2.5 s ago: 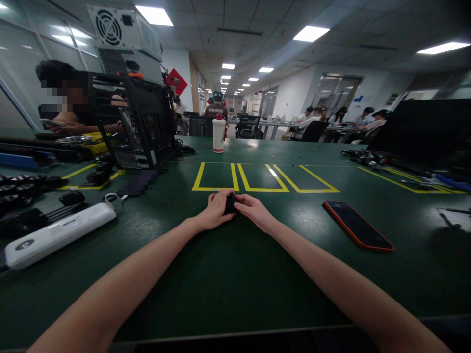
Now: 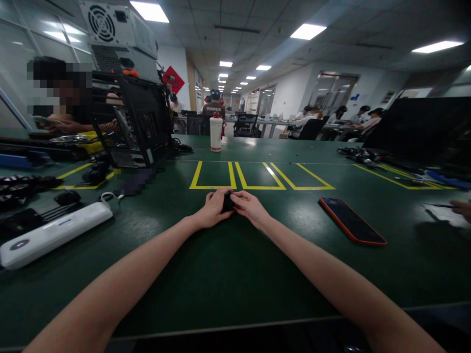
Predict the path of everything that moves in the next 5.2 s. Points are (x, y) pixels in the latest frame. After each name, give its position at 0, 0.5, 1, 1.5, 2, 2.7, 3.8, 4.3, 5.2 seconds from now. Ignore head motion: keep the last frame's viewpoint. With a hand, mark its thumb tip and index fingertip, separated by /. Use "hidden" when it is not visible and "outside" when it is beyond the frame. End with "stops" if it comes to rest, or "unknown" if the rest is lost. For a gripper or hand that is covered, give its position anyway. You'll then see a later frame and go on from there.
right hand: (233, 197)/(233, 196) (232, 207)/(232, 196) (232, 201)/(231, 196) (232, 199)/(231, 195) (234, 200)/(233, 197) (233, 201)/(233, 197) (233, 205)/(234, 198) stops

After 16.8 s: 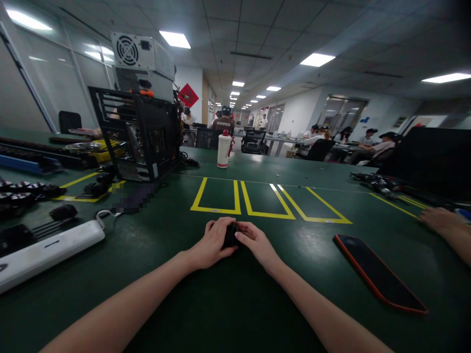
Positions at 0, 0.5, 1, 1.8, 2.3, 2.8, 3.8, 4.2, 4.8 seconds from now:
right hand: (237, 234)/(235, 226) (237, 236)/(236, 229) (238, 240)/(237, 234) (236, 241)/(235, 232) (237, 240)/(236, 232) (237, 242)/(236, 234) (236, 251)/(237, 235) (236, 241)/(236, 233) (236, 243)/(236, 232)

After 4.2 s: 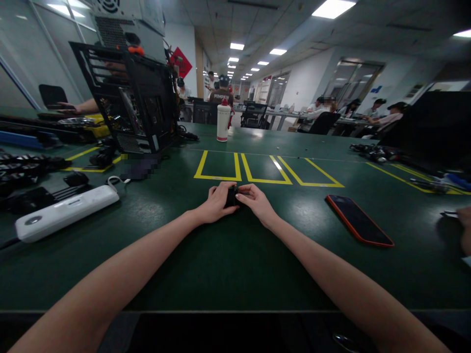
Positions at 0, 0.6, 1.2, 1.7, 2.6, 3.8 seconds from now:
black computer mouse: (232, 197) (232, 196) (233, 196) (232, 196) (232, 196) (237, 211)
left hand: (237, 207)/(239, 186) (237, 207)/(239, 186) (238, 207)/(239, 186) (237, 207)/(239, 185) (238, 206)/(238, 185) (237, 219)/(236, 197)
right hand: (239, 196)/(239, 190) (239, 198)/(238, 190) (239, 199)/(238, 189) (240, 198)/(239, 189) (242, 197)/(239, 189) (245, 219)/(242, 203)

